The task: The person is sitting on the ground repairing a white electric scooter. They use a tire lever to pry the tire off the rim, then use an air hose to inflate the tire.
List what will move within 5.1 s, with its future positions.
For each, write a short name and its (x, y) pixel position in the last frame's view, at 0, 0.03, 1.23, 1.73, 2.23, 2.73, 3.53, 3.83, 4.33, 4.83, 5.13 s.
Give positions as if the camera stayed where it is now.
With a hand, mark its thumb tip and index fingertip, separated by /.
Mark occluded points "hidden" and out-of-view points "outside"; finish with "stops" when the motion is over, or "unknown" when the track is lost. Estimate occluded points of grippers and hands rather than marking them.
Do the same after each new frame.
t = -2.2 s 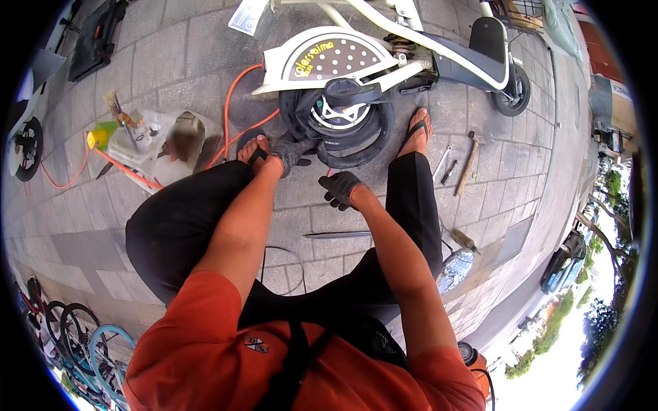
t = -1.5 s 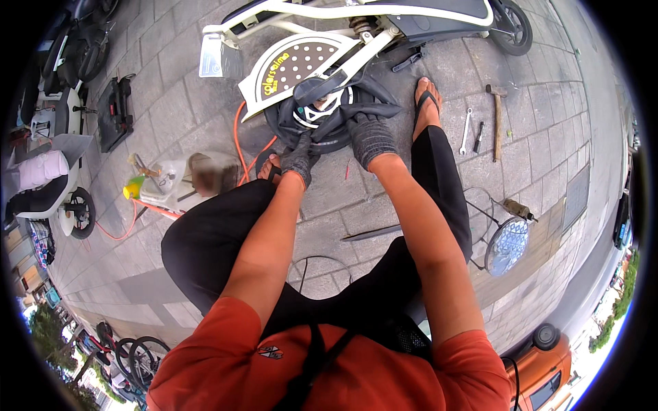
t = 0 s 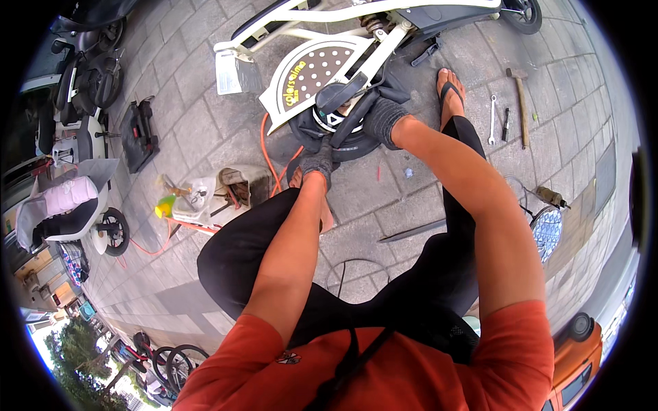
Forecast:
black rubber inner tube: (355, 115) (351, 114) (363, 115) (372, 115) (381, 90) (383, 105) (389, 108) (392, 108) (400, 111) (384, 111) hidden
black scooter tire on white hub wheel: (339, 121) (336, 120) (339, 114) (339, 111) (334, 112) (340, 114) (342, 113) (347, 113) (350, 112) (346, 114) (342, 110)
left hand: (329, 133)/(328, 142) (326, 133)/(325, 143) (325, 131)/(325, 143) (324, 132)/(330, 139) (335, 133)/(340, 140) (347, 134)/(349, 142) (328, 141)/(339, 135) (334, 143)/(343, 141) (349, 134)/(333, 142) (334, 147)/(320, 152) (342, 135)/(329, 144)
right hand: (369, 125)/(363, 118) (368, 134)/(362, 124) (349, 148)/(342, 137) (366, 117)/(365, 104) (370, 115)/(365, 111) (367, 141)/(366, 139) (321, 136)/(329, 131) (329, 131)/(332, 129) (346, 136)/(341, 129) (371, 124)/(376, 114) (381, 125)/(381, 115)

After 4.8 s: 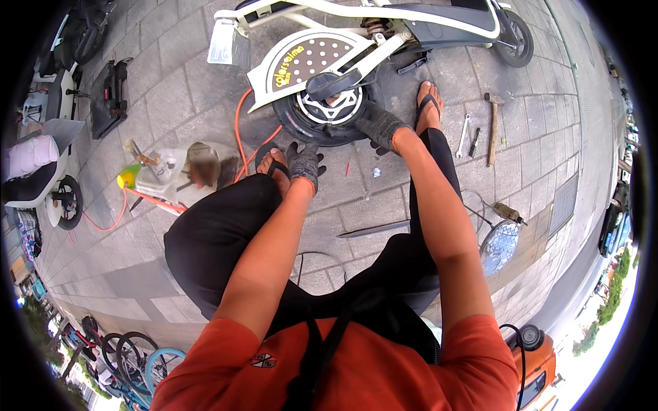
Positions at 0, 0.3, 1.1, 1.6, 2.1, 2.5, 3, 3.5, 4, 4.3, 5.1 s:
left hand: (312, 138)/(295, 141) (322, 127)/(305, 135) (323, 123)/(322, 126) (311, 121)/(319, 128) (305, 118)/(299, 127) (310, 120)/(315, 124) (311, 121)/(318, 126) (300, 120)/(285, 117) (325, 146)/(321, 124) (340, 147)/(332, 123) (293, 138)/(301, 115)
right hand: (355, 121)/(360, 113) (362, 124)/(363, 114) (356, 112)/(355, 101) (342, 126)/(340, 118) (334, 140)/(329, 131) (363, 108)/(373, 119) (354, 116)/(350, 97) (346, 133)/(343, 127) (340, 138)/(334, 131) (363, 109)/(364, 106) (354, 146)/(354, 139)

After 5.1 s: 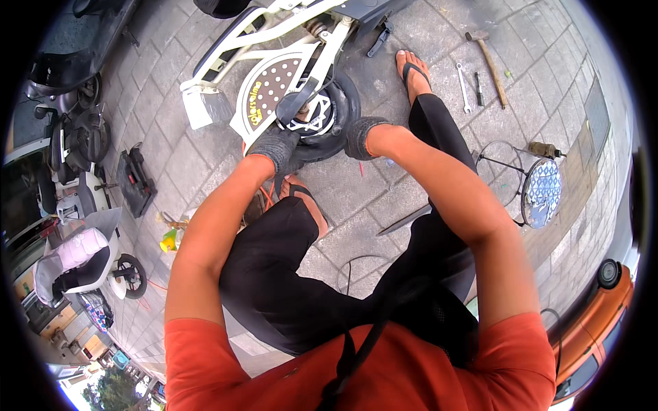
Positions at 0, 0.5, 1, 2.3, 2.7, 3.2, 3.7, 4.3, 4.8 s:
left hand: (293, 161)/(293, 138) (310, 154)/(298, 145) (297, 168)/(298, 149) (336, 153)/(334, 136) (295, 160)/(299, 140) (305, 167)/(310, 148) (309, 163)/(305, 147) (301, 166)/(302, 142) (320, 164)/(320, 139)
right hand: (351, 148)/(351, 140) (334, 121)/(330, 110) (338, 127)/(338, 126) (346, 117)/(335, 114) (331, 140)/(320, 134) (344, 147)/(333, 141) (333, 150)/(322, 145) (346, 134)/(341, 130) (348, 136)/(335, 128)

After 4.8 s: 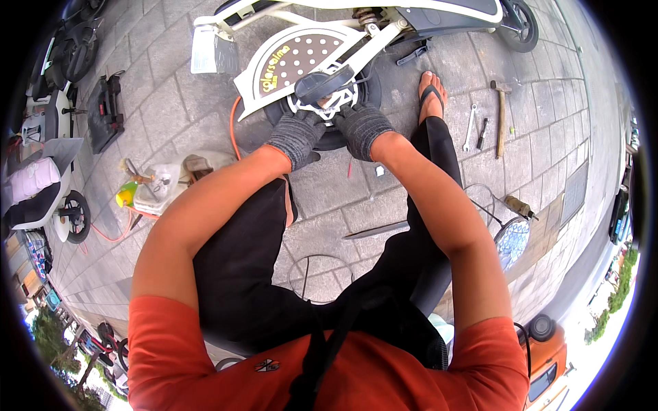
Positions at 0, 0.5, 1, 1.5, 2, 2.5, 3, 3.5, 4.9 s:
left hand: (316, 153)/(325, 128) (308, 151)/(315, 125) (309, 145)/(321, 131) (294, 145)/(286, 137) (299, 110)/(276, 97) (298, 119)/(279, 120) (300, 119)/(282, 115) (297, 122)/(284, 114) (310, 140)/(304, 137)
right hand: (355, 135)/(343, 122) (348, 143)/(342, 131) (354, 142)/(350, 134) (350, 138)/(348, 131) (349, 140)/(344, 133) (328, 143)/(326, 139) (328, 140)/(322, 132) (324, 157)/(319, 145) (338, 141)/(335, 126)

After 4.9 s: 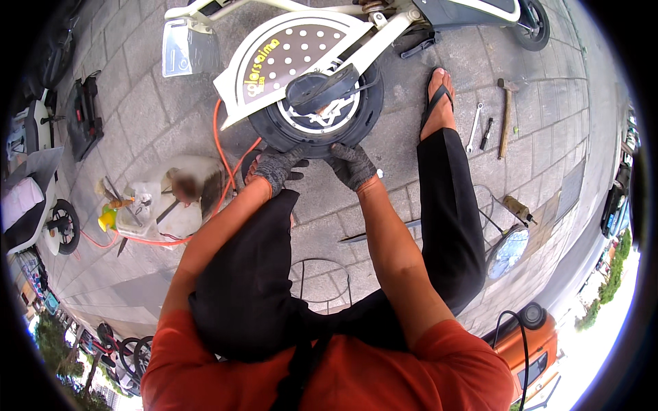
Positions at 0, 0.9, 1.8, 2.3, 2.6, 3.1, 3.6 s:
left hand: (303, 145)/(295, 139) (286, 128)/(280, 129) (299, 137)/(292, 134) (288, 149)/(277, 144) (260, 232)/(257, 232) (264, 233)/(264, 232) (258, 229)/(257, 229)
right hand: (334, 146)/(330, 127) (346, 127)/(343, 112) (341, 136)/(330, 122) (365, 177)/(365, 170) (432, 184)/(432, 169) (497, 235)/(497, 227) (416, 283)/(419, 274)

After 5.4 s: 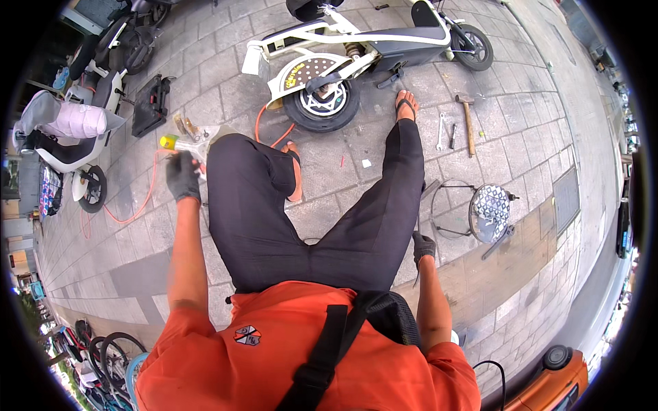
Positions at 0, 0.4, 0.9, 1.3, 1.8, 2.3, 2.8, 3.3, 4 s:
black scooter tire on white hub wheel: (322, 99) (322, 99) (322, 99) (322, 99) (322, 99) (328, 112) (321, 119) stops
long flat metal tire lever: (427, 195) (456, 141) (312, 87) (276, 73) (303, 78) (295, 60) (270, 70) (270, 70) (270, 76)
left hand: (176, 154)/(176, 154) (309, 84)/(313, 90) (343, 111)/(347, 108) (324, 118)/(327, 119) (320, 125)/(330, 126) (328, 127)/(324, 132) stops
right hand: (409, 229)/(409, 234) (455, 163)/(462, 159) (381, 143)/(388, 149) (370, 126)/(381, 118) (393, 98)/(386, 103) (338, 83)/(340, 75) (287, 87)/(303, 88) stops

